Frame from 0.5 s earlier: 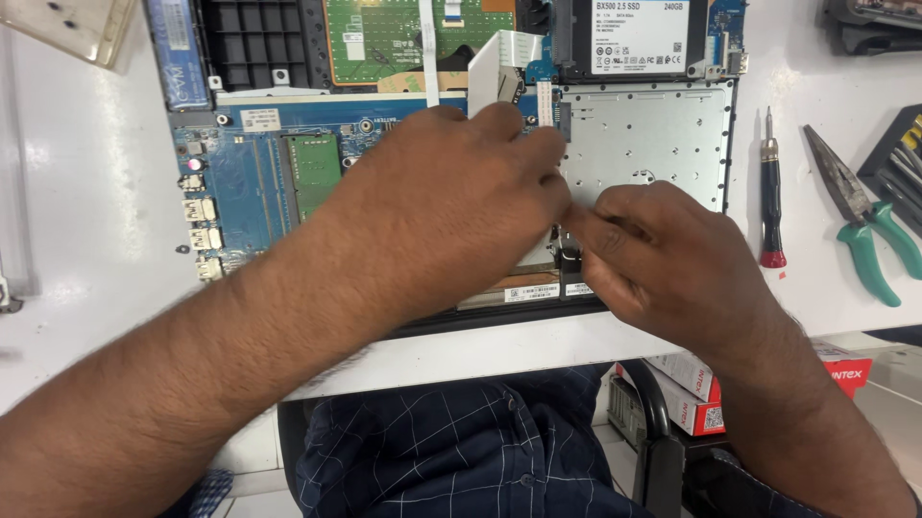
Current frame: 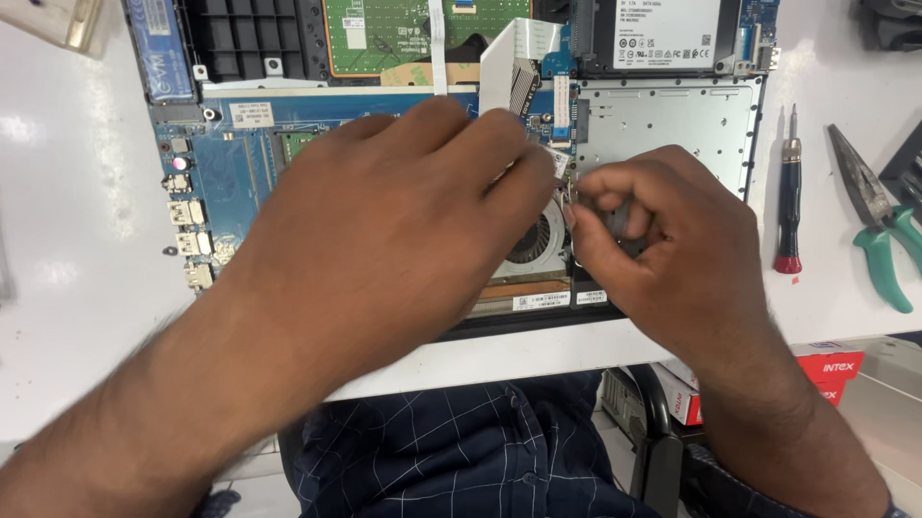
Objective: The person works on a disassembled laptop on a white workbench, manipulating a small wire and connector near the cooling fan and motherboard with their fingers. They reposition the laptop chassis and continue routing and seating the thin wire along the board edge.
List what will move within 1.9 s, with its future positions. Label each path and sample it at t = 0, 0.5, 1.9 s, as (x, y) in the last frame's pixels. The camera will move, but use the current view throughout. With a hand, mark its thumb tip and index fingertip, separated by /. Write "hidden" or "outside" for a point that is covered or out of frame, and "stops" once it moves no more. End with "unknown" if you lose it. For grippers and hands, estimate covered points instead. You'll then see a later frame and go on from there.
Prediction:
left hand: (486, 224)/(513, 177) (456, 271)/(461, 219) (541, 275)/(551, 221)
right hand: (580, 215)/(586, 186) (593, 182)/(603, 174) (590, 193)/(595, 170)

